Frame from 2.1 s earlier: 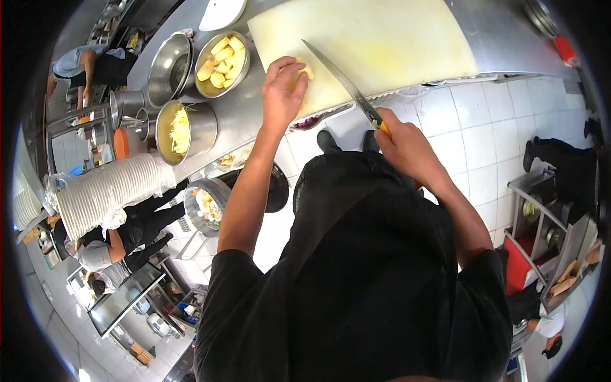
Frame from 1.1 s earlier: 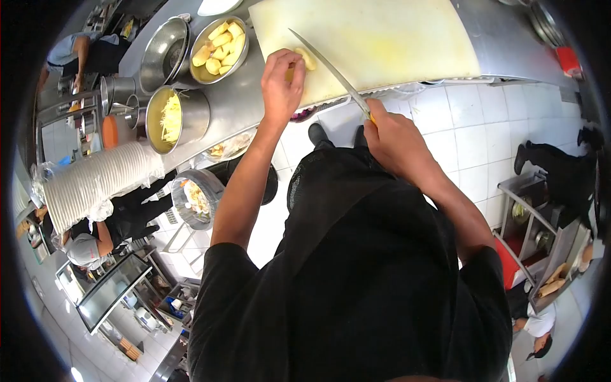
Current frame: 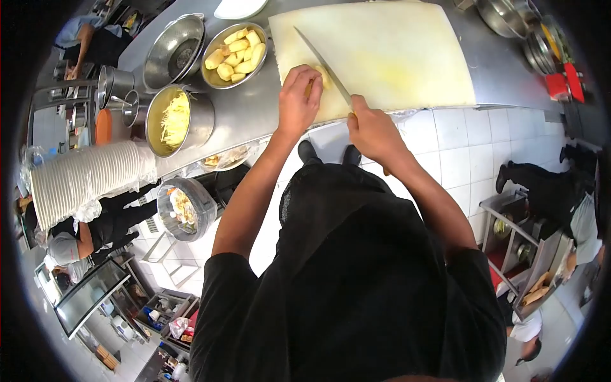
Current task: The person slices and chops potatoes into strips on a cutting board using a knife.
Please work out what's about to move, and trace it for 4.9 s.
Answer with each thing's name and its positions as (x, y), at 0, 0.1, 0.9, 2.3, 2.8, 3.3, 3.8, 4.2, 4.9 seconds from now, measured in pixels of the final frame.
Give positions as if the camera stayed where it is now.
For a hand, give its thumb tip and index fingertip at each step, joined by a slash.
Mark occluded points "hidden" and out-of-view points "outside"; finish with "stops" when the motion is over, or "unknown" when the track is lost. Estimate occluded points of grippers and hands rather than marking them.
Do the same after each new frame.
right hand: (352, 116)/(358, 111) (358, 122)/(364, 116) (355, 127)/(360, 121) (346, 109)/(351, 100) (345, 115)/(350, 109) (351, 117)/(357, 111) (349, 118)/(356, 113) (351, 117)/(355, 112) (349, 112)/(354, 107)

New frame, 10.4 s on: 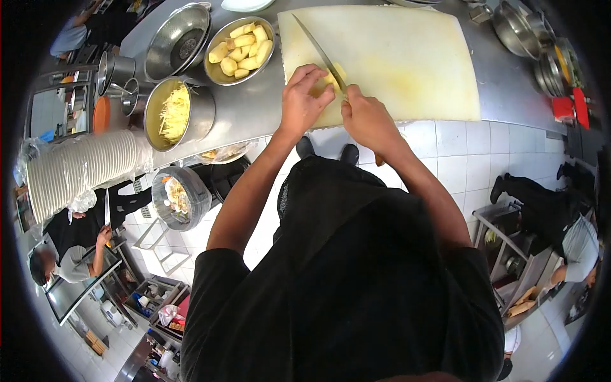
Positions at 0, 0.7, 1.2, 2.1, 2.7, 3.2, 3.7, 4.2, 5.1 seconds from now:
large knife with yellow-orange handle: (339, 78) (337, 77) (338, 78) (338, 78) (339, 79) (338, 78) (334, 75) (340, 84) (348, 93)
right hand: (346, 102)/(352, 99) (349, 110)/(356, 106) (345, 100)/(353, 98) (349, 110)/(357, 108) (347, 104)/(354, 102) (348, 108)/(358, 108) (345, 105)/(354, 103) (351, 112)/(359, 110) (366, 134)/(373, 133)

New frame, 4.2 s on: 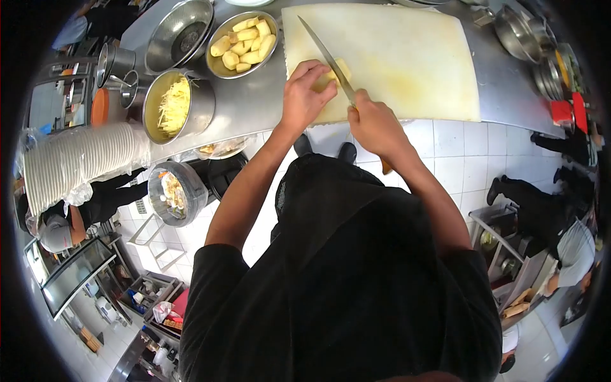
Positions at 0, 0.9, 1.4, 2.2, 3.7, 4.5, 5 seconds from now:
large knife with yellow-orange handle: (343, 80) (350, 89) (348, 89) (345, 91) (347, 86) (342, 85) (351, 98)
right hand: (353, 108)/(360, 107) (367, 131)/(374, 130) (366, 130)/(374, 130) (357, 125)/(363, 122) (364, 122)/(372, 123) (355, 116)/(360, 113) (370, 141)/(376, 137)

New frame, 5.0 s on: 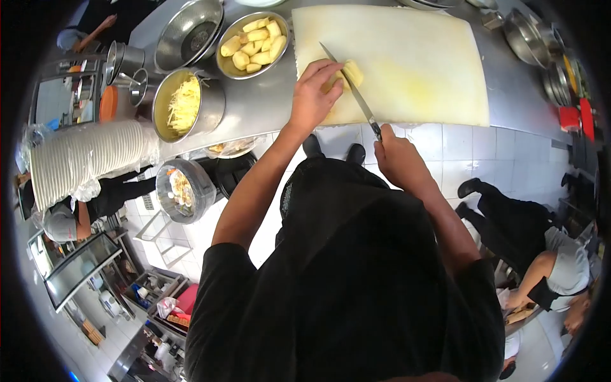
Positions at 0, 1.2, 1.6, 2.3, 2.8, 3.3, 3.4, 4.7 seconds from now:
large knife with yellow-orange handle: (361, 101) (371, 119) (375, 126) (362, 108) (365, 110) (359, 98) (359, 99) (352, 88)
left hand: (340, 82)/(340, 71) (334, 71)/(333, 73) stops
right hand: (378, 145)/(385, 141) (385, 153)/(387, 149) (385, 161)/(393, 157) (369, 140)/(377, 135) (377, 148)/(383, 143) (368, 131)/(376, 127) (369, 133)/(375, 130) (360, 116)/(368, 115)

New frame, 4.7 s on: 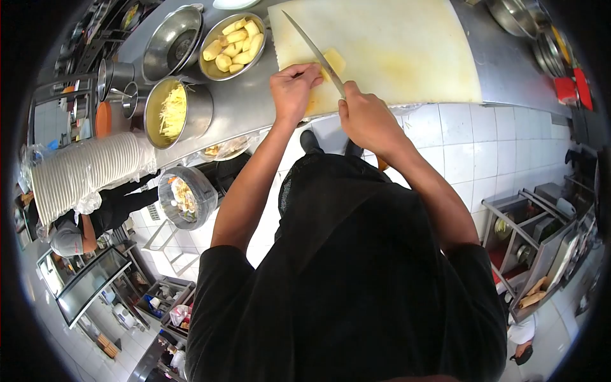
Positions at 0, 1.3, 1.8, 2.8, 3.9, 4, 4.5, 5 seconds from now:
right hand: (343, 101)/(352, 100) (331, 88)/(337, 82) (336, 91)/(345, 90) (333, 88)/(338, 84) (337, 84)/(346, 83) (338, 89)/(347, 88) (336, 93)/(347, 93) (337, 94)/(347, 94)

